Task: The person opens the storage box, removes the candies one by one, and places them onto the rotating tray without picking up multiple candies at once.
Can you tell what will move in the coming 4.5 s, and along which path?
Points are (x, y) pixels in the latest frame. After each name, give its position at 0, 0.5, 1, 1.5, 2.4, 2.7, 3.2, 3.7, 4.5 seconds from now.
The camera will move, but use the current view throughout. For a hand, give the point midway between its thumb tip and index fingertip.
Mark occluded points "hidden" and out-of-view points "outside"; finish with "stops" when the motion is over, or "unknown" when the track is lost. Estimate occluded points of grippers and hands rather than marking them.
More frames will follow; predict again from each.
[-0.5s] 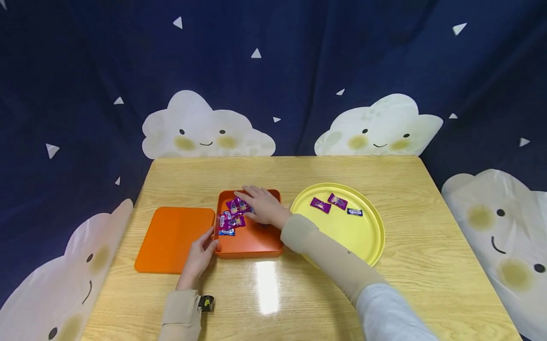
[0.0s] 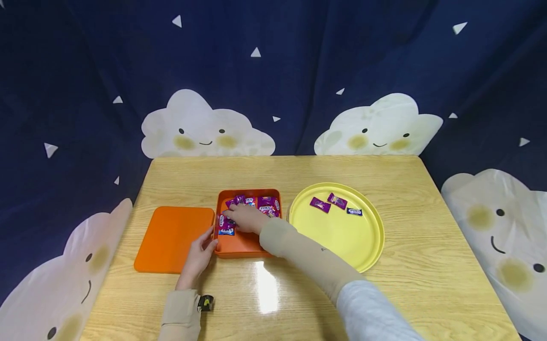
purple wrapped candy: (235, 223) (232, 225) (230, 227) (231, 225) (260, 198) (284, 195) (306, 206) (307, 212) (310, 213)
right hand: (231, 220) (230, 222) (230, 224) (232, 221) (263, 197) (288, 195) (309, 207) (311, 212) (304, 199)

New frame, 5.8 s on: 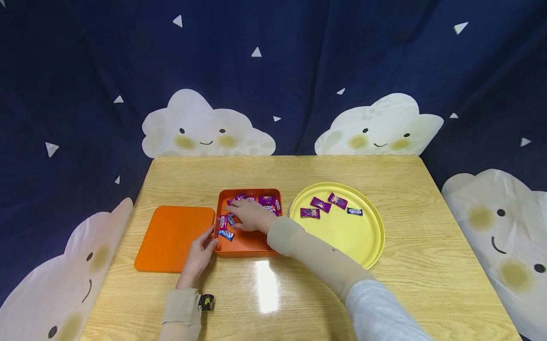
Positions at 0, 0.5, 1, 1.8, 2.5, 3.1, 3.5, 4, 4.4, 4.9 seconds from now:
blue wrapped candy: (227, 235) (227, 235) hidden hidden (235, 223) (248, 199) (274, 190) (308, 194) (326, 202) (336, 211)
right hand: (231, 218) (222, 232) (223, 235) (223, 234) (235, 223) (249, 199) (275, 191) (308, 193) (327, 201) (334, 210)

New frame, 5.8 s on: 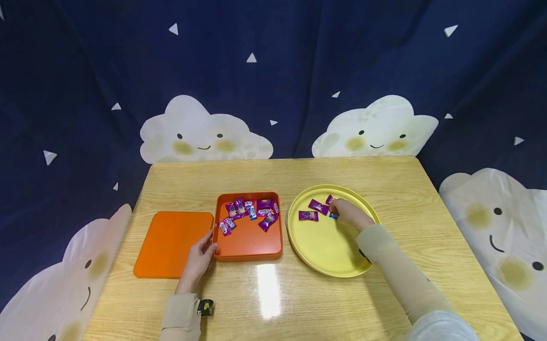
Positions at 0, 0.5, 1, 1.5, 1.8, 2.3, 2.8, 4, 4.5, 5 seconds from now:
purple wrapped candy: (268, 222) (268, 222) (268, 222) (268, 222) (268, 222) (268, 222) hidden hidden (252, 218) (260, 205)
right hand: (338, 215) (330, 204) (300, 188) (265, 197) (259, 206) (261, 218) (258, 217) (259, 218) (254, 216) (266, 205)

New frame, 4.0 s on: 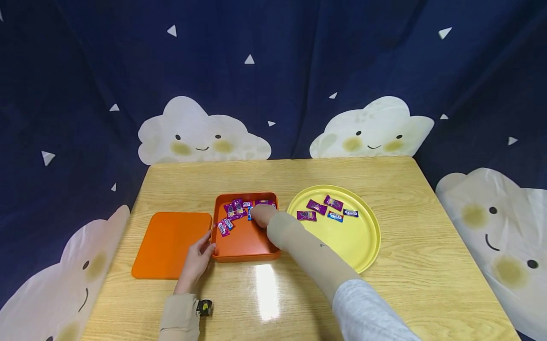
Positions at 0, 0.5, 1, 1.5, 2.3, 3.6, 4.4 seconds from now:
purple wrapped candy: hidden (250, 218) (259, 205) (290, 203) (299, 228) (305, 229) (305, 229)
right hand: (258, 219) (252, 217) (264, 205) (291, 205) (302, 230) (284, 203) (251, 207)

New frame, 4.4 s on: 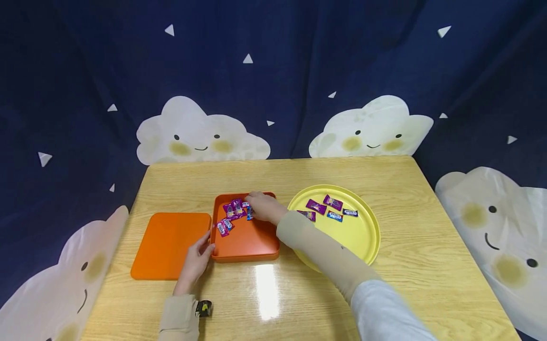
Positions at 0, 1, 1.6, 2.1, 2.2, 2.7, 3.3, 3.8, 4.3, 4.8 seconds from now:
blue wrapped candy: (250, 214) hidden hidden hidden hidden hidden (274, 199) (310, 204) (338, 215) (350, 224)
right hand: (250, 208) (248, 213) (248, 214) (249, 217) (249, 217) (246, 209) (276, 199) (311, 205) (338, 216) (354, 227)

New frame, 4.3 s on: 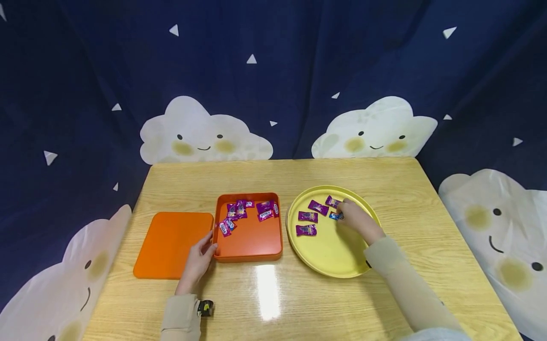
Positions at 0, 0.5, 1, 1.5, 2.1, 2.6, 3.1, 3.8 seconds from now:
blue wrapped candy: (340, 216) (352, 225) (352, 232) stops
right hand: (340, 217) (356, 228) (357, 233) (355, 233) (309, 199) (270, 201) (259, 207) (258, 207)

